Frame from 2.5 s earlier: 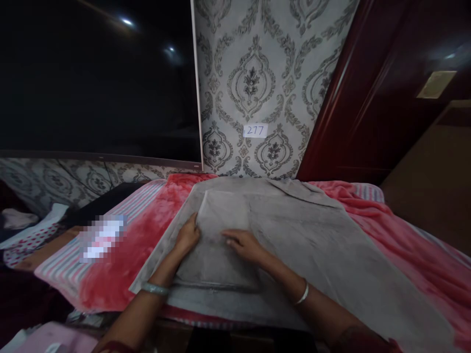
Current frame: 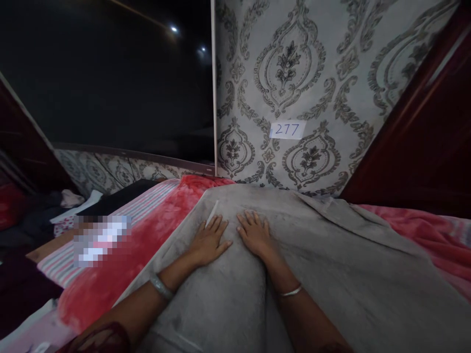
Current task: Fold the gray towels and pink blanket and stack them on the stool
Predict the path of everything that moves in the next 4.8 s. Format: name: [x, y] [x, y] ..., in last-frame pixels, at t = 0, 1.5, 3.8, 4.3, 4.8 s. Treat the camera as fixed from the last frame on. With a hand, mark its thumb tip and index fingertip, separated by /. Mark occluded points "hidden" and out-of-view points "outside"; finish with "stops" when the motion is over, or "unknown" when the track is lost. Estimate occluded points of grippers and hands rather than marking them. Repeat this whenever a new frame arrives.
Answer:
folded gray towel: [227, 260] hidden [225, 225] [231, 320] [275, 282]
left hand: [231, 243]/[229, 223] [222, 280]/[226, 252] unknown

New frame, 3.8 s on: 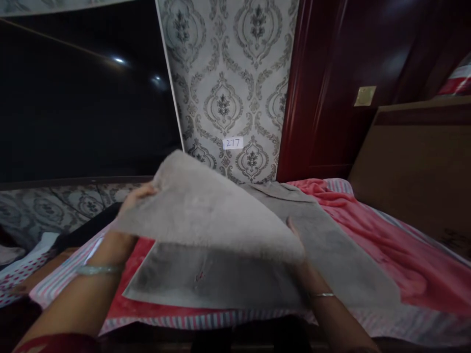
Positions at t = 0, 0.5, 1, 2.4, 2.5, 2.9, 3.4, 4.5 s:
folded gray towel: [202, 209] [217, 262] [236, 230] [241, 245] stops
right hand: [284, 217]/[261, 222] [261, 246]/[264, 229] [277, 213]/[278, 199] [270, 222]/[273, 215] [261, 225]/[266, 215] [251, 254]/[255, 239] [267, 233]/[265, 221] [237, 221]/[239, 214]

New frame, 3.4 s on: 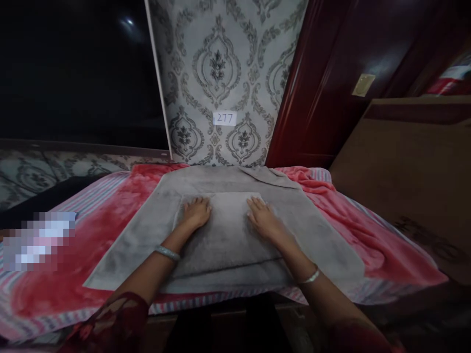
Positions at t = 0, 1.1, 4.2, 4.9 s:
left hand: [208, 206]/[206, 199] [200, 204]/[199, 196] [185, 193]/[178, 189] [205, 216]/[200, 203]
right hand: [252, 215]/[250, 203] [221, 203]/[223, 196] [268, 235]/[268, 225] [250, 203]/[250, 196]

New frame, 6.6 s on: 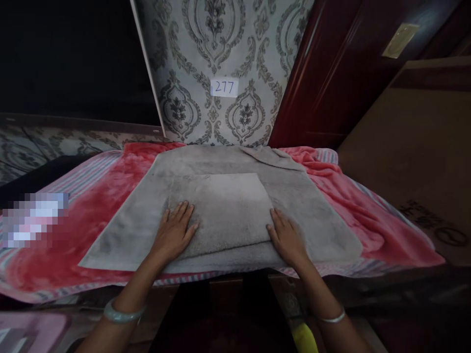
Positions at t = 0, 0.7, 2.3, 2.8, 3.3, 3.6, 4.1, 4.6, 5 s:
folded gray towel: [219, 211] [216, 217] [210, 219] [208, 218] [205, 191] [190, 88] [244, 171] [224, 213] [223, 210]
left hand: [196, 224]/[193, 207] [167, 222]/[161, 211] [191, 230]/[190, 227] [193, 236]/[192, 231] [220, 243]/[206, 210] [162, 217]/[155, 199] [162, 185]/[163, 181] [184, 191]/[179, 192] [183, 194]/[178, 183]
right hand: [268, 225]/[269, 211] [272, 225]/[271, 213] [193, 202]/[167, 196] [168, 201]/[154, 198] [205, 127]/[200, 123] [219, 31]/[224, 41] [283, 91]/[284, 96] [267, 198]/[260, 201] [266, 201]/[265, 193]

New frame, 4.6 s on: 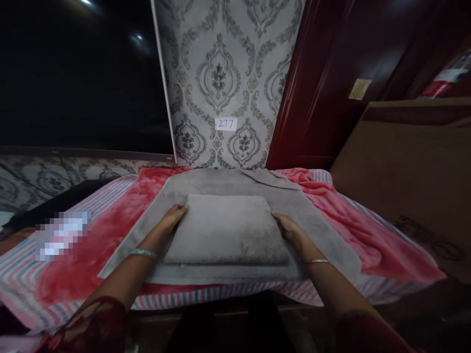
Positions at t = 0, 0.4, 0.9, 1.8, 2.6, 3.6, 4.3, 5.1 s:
left hand: [193, 208]/[189, 209] [192, 211]/[187, 201] [192, 205]/[186, 199] [264, 245]/[265, 227] [195, 224]/[190, 212] [197, 199]/[191, 195] [226, 202]/[222, 195] [202, 202]/[199, 196]
right hand: [267, 214]/[261, 217] [267, 217]/[266, 209] [265, 206]/[264, 201] [269, 222]/[269, 210] [271, 218]/[272, 207] [246, 203]/[245, 197] [267, 186]/[263, 179] [271, 196]/[266, 189]

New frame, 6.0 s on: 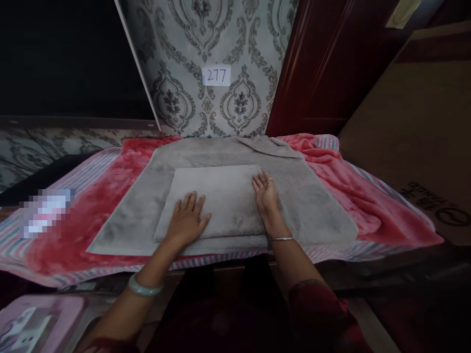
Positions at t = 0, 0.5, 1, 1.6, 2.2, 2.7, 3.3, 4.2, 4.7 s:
left hand: [208, 215]/[203, 198] [192, 210]/[196, 198] [259, 220]/[259, 204] [173, 215]/[171, 204] [234, 180]/[233, 170] [185, 172]/[183, 169] [178, 173]/[171, 160] [181, 177]/[174, 165] [182, 180]/[174, 164]
right hand: [271, 178]/[264, 171] [280, 178]/[271, 171] [290, 199]/[279, 190] [287, 198]/[279, 190] [259, 160]/[256, 156] [260, 163]/[256, 159] [260, 160]/[252, 160] [256, 174]/[254, 175] [252, 181]/[254, 182]

